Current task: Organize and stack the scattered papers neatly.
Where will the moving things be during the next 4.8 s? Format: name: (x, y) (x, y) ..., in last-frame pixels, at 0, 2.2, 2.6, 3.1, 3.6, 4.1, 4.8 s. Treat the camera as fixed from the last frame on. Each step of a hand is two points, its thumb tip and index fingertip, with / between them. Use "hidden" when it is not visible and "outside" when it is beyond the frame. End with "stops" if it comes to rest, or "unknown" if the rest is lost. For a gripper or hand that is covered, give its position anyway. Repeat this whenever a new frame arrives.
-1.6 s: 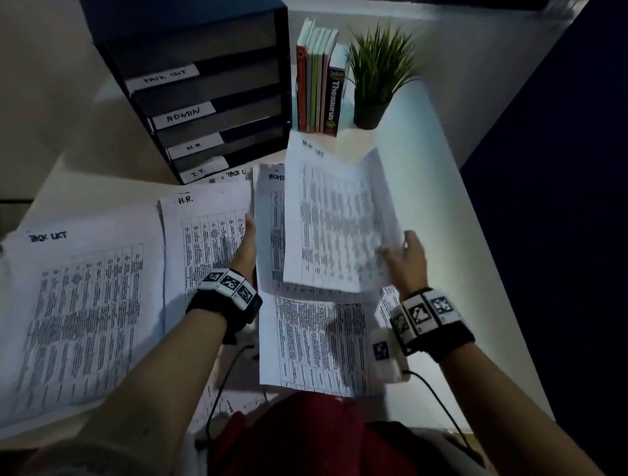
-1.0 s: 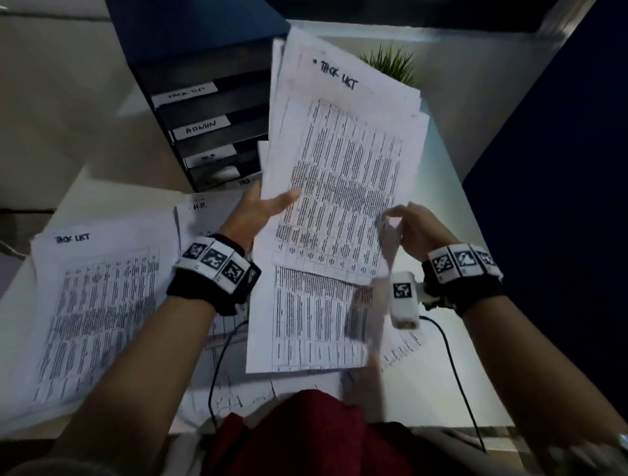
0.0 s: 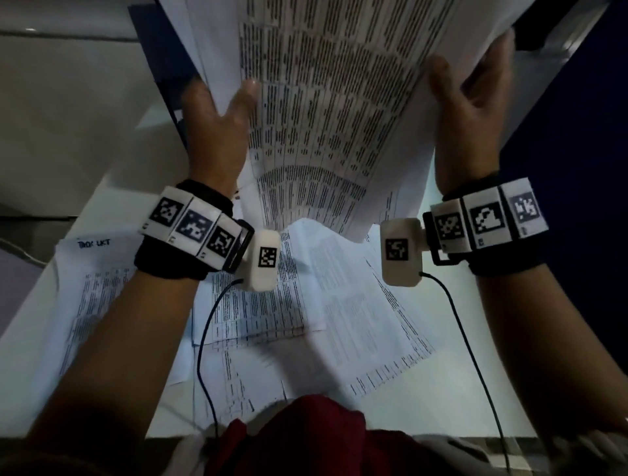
bunch of printed sheets headed Task List: (329, 98) (103, 281) (124, 307) (109, 312) stops
bunch of printed sheets headed H.R.: (257, 304) (257, 304) (257, 304) (244, 272) (351, 225) (318, 284) (351, 274)
bunch of printed sheets headed I.T.: hidden hidden hidden hidden (255, 316) (226, 277) (268, 299)
left hand: (255, 78)/(236, 69) (34, 256)/(37, 257) (81, 289)/(56, 287) (230, 284)/(219, 269) (270, 293)/(239, 284) (280, 279)/(272, 272) (240, 243)/(239, 229)
right hand: (423, 67)/(451, 34) (184, 299)/(180, 300) (215, 296)/(220, 283) (269, 264)/(306, 287) (396, 244)/(395, 241) (352, 292)/(367, 273) (391, 292)/(393, 289)

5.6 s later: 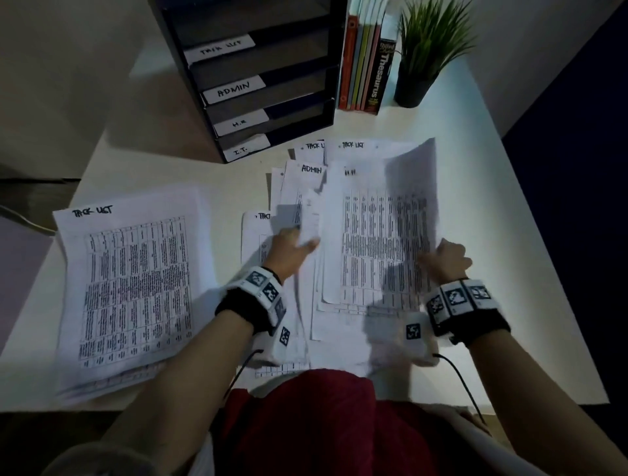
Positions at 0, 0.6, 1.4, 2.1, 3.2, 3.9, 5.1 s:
bunch of printed sheets headed H.R.: (381, 240) (369, 246) (349, 200) (330, 206) (146, 194) (128, 291) (139, 290)
bunch of printed sheets headed I.T.: (309, 270) (295, 246) (250, 170) hidden hidden hidden hidden
set of printed sheets with dotted Task List heading: (358, 150) (358, 150) (358, 150) (358, 150) (358, 150) (358, 150) (329, 208)
left hand: (316, 235)/(305, 228) (312, 202)/(281, 201) (282, 182)/(275, 179) (266, 189)/(262, 163) (61, 147)/(74, 162) (82, 264)/(69, 271) (261, 199)/(251, 192)
right hand: (420, 260)/(431, 254) (404, 267)/(413, 257) (381, 220)/(384, 220) (387, 200)/(407, 180) (261, 223)/(270, 227) (208, 298)/(220, 272) (383, 234)/(389, 233)

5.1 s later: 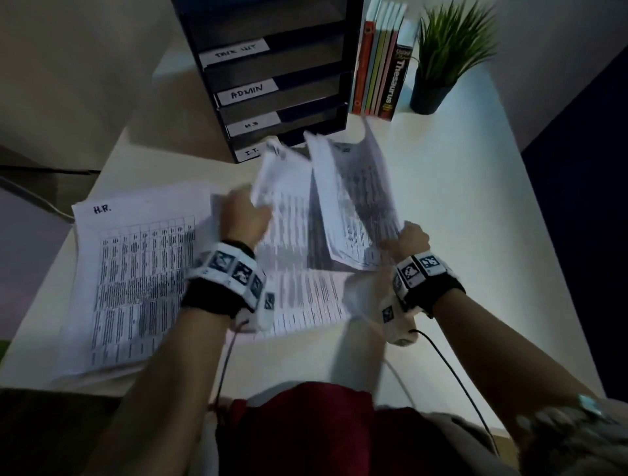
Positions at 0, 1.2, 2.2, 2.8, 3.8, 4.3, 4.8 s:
bunch of printed sheets headed H.R.: (142, 280) (118, 272) hidden hidden hidden hidden hidden
set of printed sheets with dotted Task List heading: (329, 211) (300, 270) (231, 265) (221, 262) (296, 229) (288, 256) (300, 207)
left hand: (265, 199)/(256, 191) (192, 203)/(168, 197) (171, 262)/(165, 256) (199, 272)/(170, 268) (237, 174)/(231, 148) (209, 148)/(212, 149) (237, 171)/(202, 141)
right hand: (387, 240)/(394, 239) (328, 286)/(365, 261) (279, 275)/(298, 257) (253, 263)/(264, 249) (366, 212)/(428, 172) (384, 208)/(417, 141) (377, 189)/(389, 172)

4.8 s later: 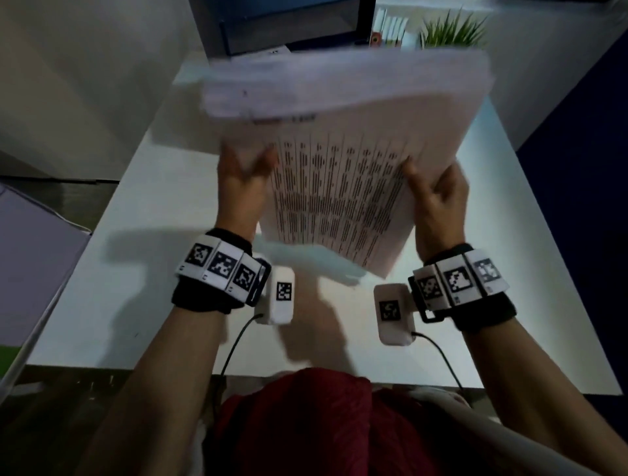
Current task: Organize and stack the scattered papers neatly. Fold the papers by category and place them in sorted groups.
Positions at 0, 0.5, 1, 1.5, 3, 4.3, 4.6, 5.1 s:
set of printed sheets with dotted Task List heading: (339, 177) (337, 197) (330, 269) (329, 289) stops
left hand: (277, 152)/(244, 128) (287, 171)/(272, 153) (288, 232)/(265, 239) (282, 235)/(257, 206) (281, 222)/(276, 226) (275, 227)/(276, 221) (277, 222)/(276, 227) (281, 218)/(289, 229)
right hand: (404, 161)/(415, 145) (391, 193)/(405, 165) (373, 237)/(384, 225) (318, 245)/(326, 191) (312, 225)/(318, 226) (305, 221)/(319, 226) (312, 224)/(303, 225) (316, 222)/(318, 225)

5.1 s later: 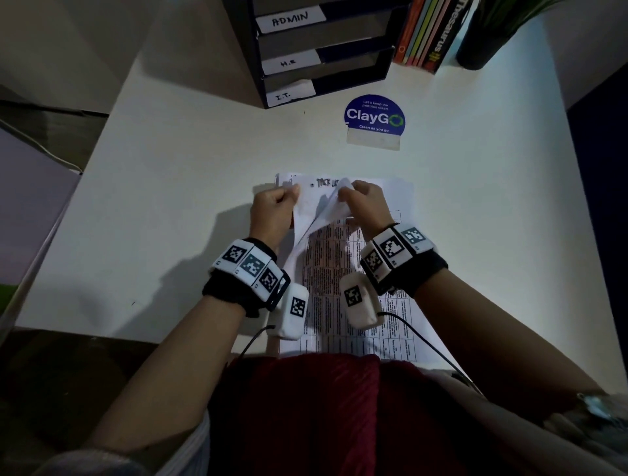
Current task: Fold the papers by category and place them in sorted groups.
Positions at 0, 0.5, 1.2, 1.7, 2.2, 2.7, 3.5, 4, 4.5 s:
set of printed sheets with dotted Task List heading: (348, 267) (348, 268) (347, 270) (348, 270) (346, 269) (348, 270) (347, 267) (342, 238) (213, 160)
left hand: (296, 186)/(305, 200) (315, 192)/(325, 210) (301, 200)/(305, 170) (294, 200)/(288, 168) (314, 193)/(315, 194) (298, 200)/(306, 173) (304, 214)/(301, 194) (288, 181)/(290, 174) (156, 161)/(157, 153)
right hand: (336, 194)/(339, 198) (335, 199)/(334, 201) (337, 197)/(333, 209) (335, 208)/(344, 213) (342, 210)/(358, 184) (337, 206)/(329, 211) (369, 181)/(370, 174) (394, 193)/(404, 178) (271, 193)/(273, 190)

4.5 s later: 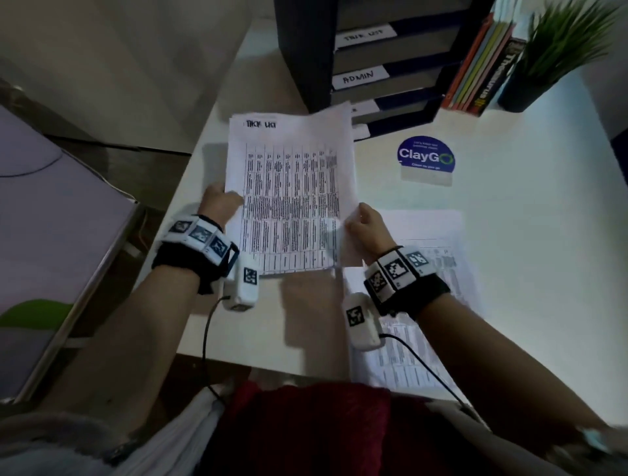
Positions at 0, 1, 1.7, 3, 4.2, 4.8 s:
bunch of printed sheets headed H.R.: (417, 304) (417, 304) (417, 304) (416, 305) (424, 233) (508, 177)
set of printed sheets with dotted Task List heading: (290, 194) (255, 215) stops
left hand: (241, 195)/(240, 188) (340, 212)/(345, 196) (345, 240)/(345, 214) (372, 224)/(374, 217) (382, 204)/(367, 197) (467, 206)/(433, 184)
right hand: (343, 224)/(346, 222) (392, 242)/(402, 203) (394, 265)/(394, 207) (393, 259)/(394, 205) (460, 162)/(488, 127) (557, 230)/(564, 231)

